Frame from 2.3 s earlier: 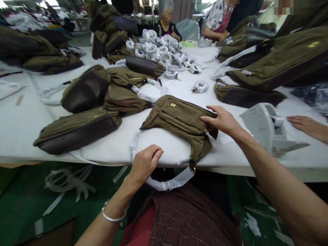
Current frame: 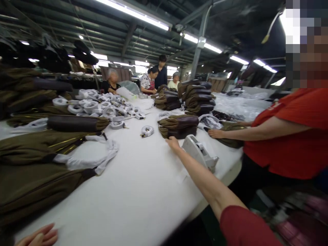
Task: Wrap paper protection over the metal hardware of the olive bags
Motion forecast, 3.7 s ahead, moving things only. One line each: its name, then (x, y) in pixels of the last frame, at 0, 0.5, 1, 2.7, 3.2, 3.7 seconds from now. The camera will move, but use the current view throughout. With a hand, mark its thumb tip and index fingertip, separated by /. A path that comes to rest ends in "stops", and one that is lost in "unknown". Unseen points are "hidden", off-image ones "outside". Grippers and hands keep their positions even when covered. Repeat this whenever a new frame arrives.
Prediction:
olive bag with white-wrapped strap: outside outside outside hidden hidden (110, 202)
right hand: (163, 137)/(164, 135) (140, 188)/(138, 180) (142, 188)/(138, 181) (141, 186)/(139, 179) (141, 187)/(140, 179) (144, 185)/(142, 179)

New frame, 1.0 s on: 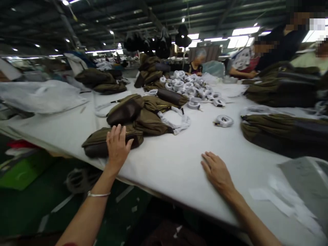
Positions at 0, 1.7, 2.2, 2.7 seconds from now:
olive bag with white-wrapped strap: (125, 109) hidden hidden (179, 153)

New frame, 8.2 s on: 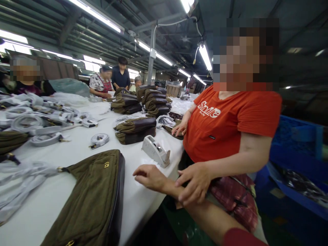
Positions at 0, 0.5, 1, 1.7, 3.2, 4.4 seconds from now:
olive bag with white-wrapped strap: hidden hidden (87, 216) (102, 199) stops
right hand: (136, 179)/(133, 176) (131, 194)/(132, 191) (137, 178)/(135, 179) (138, 187)/(138, 189) (91, 241)/outside (87, 241)/(84, 245)

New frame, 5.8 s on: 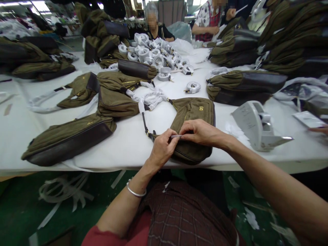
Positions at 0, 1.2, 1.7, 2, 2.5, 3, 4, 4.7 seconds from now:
small white paper piece: (176, 136) (177, 142) (180, 143) (180, 142) (181, 142) (181, 142) (182, 142) (185, 143)
strip of clear tape: hidden hidden hidden hidden hidden hidden (286, 146) (235, 146)
left hand: (178, 137)/(177, 139) (180, 137)/(177, 142) (184, 145)/(179, 148) (182, 145)/(177, 147) (183, 143)/(179, 149) (183, 144)/(179, 148) (183, 144)/(178, 149) (186, 145)/(180, 149)
right hand: (182, 138)/(180, 138) (183, 142)/(179, 142) (183, 145)/(185, 146) (181, 144)/(184, 144) (215, 131)/(212, 130) (306, 132)/(298, 138) (288, 140)/(286, 144) (240, 147)/(235, 149)

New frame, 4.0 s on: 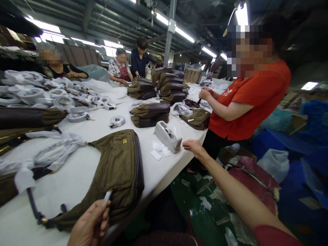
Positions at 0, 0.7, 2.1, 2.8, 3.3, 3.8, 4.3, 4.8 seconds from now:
small white paper piece: (108, 196) (115, 192) (119, 197) (114, 198) (107, 205) (105, 204) (103, 203) (106, 204)
strip of clear tape: (183, 145) (149, 170) (111, 201) hidden hidden hidden hidden hidden
left hand: (108, 200)/(107, 208) (111, 199)/(107, 209) (108, 205)/(107, 215) (108, 207)/(108, 216) (98, 211)/(102, 214) (103, 199)/(96, 216) (99, 202)/(92, 213) (99, 202)/(90, 220)
right hand: (181, 141)/(183, 143) (150, 170)/(151, 172) (108, 204)/(114, 204) (103, 200)/(118, 205) (110, 200)/(96, 190) (100, 203)/(109, 198) (110, 214)/(104, 198) (96, 206)/(105, 198)

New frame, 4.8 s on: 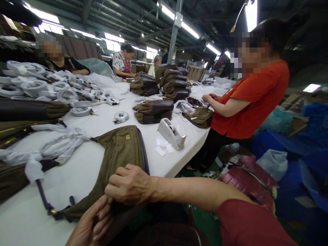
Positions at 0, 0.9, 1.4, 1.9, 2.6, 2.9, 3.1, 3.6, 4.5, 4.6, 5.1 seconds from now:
olive bag with white-wrapped strap: (120, 162) (120, 162) (121, 169) (119, 156) (115, 148) (120, 146) (126, 145) (121, 144) (109, 153) stops
small white paper piece: (113, 197) (118, 198) (109, 200) (132, 175) (135, 159) (143, 154) (149, 151) (140, 152) stops
small white paper piece: hidden hidden hidden hidden hidden hidden hidden hidden (162, 150) (163, 150) (143, 172)
left hand: (109, 194)/(101, 211) (113, 201)/(118, 213) (72, 205)/(83, 203) (112, 204)/(119, 198) (125, 184)/(123, 184) (134, 177)/(126, 186) (142, 178)/(137, 189) (138, 187)/(140, 190) (144, 181)/(144, 184) (141, 180)/(141, 182) (148, 174)/(149, 171)
right hand: (107, 198)/(114, 191) (108, 195)/(99, 188) (148, 177)/(149, 162) (141, 161)/(147, 142) (134, 229)/(130, 227) (126, 216)/(122, 201) (147, 173)/(145, 172) (144, 154)/(144, 143) (165, 154)/(163, 157) (166, 153)/(164, 154) (149, 180)/(145, 184)

